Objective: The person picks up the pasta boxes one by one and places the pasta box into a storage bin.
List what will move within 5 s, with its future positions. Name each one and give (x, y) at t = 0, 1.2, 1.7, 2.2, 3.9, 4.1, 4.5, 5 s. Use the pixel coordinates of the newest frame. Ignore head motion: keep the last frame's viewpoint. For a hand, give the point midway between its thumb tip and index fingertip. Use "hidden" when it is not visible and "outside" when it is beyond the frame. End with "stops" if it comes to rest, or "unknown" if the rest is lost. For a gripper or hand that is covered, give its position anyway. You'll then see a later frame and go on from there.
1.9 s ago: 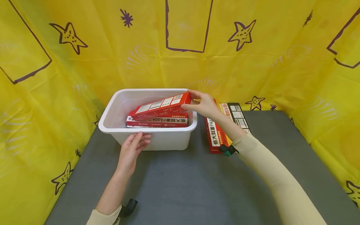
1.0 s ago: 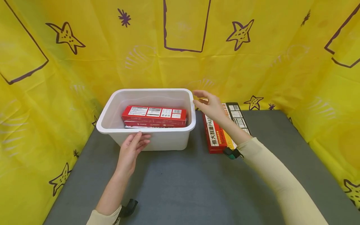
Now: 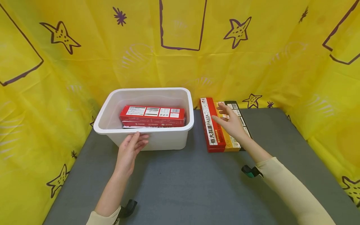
red pasta box with PASTA lettering: (212, 122) (212, 122) (211, 121) (212, 121) (218, 119) (221, 117) (225, 114) (228, 112)
right hand: (214, 110) (215, 133) (213, 136) (215, 135) (226, 137) (232, 132) (240, 123) (245, 115)

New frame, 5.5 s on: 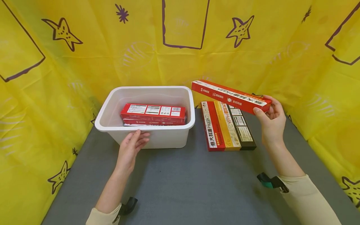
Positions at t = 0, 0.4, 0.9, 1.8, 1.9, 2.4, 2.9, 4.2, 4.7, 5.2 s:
red pasta box with PASTA lettering: (230, 96) (212, 96) (188, 109) (177, 115) (176, 115) (166, 118) hidden hidden hidden hidden
right hand: (259, 101) (245, 94) (215, 98) (181, 106) (181, 106) (175, 110) (171, 108) (209, 115) (233, 122) (245, 130)

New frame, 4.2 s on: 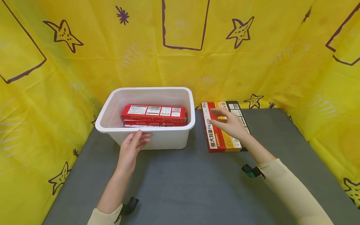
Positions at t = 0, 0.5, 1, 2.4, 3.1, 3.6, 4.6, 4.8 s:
black pasta box: (240, 117) (240, 117) (240, 117) (240, 122) (243, 123) (243, 124) (248, 120) (249, 118)
right hand: (209, 116) (233, 123) (245, 131) (246, 137) (252, 139) (250, 143) (261, 129) (264, 126)

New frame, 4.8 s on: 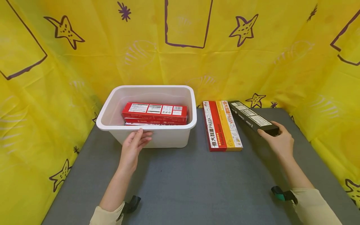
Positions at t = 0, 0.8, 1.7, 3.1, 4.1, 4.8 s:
black pasta box: (253, 118) (259, 111) (241, 99) (192, 109) (178, 115) (167, 116)
right hand: (266, 126) (275, 114) (271, 101) (221, 99) (193, 103) (182, 105)

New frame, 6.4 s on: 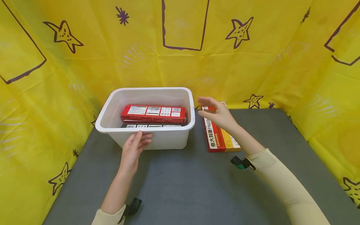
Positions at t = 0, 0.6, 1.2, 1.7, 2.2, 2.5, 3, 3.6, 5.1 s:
yellow pasta box: (229, 136) (229, 136) (229, 136) (229, 136) (226, 121) (226, 121) (225, 121) (225, 122) (229, 124)
right hand: (197, 105) (216, 113) (231, 126) (232, 132) (230, 136) (229, 137) (229, 137) (230, 137) (235, 142)

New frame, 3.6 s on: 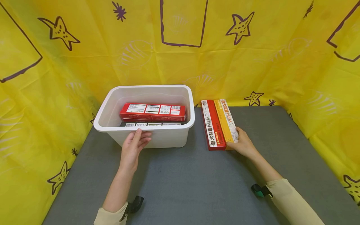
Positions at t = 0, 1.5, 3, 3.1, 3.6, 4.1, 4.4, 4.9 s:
yellow pasta box: (226, 121) (230, 123) (241, 117) (242, 115) (243, 108) (236, 103) (227, 102) (206, 106)
right hand: (231, 136) (235, 140) (256, 119) (259, 118) (266, 111) (267, 106) (263, 104) (246, 103)

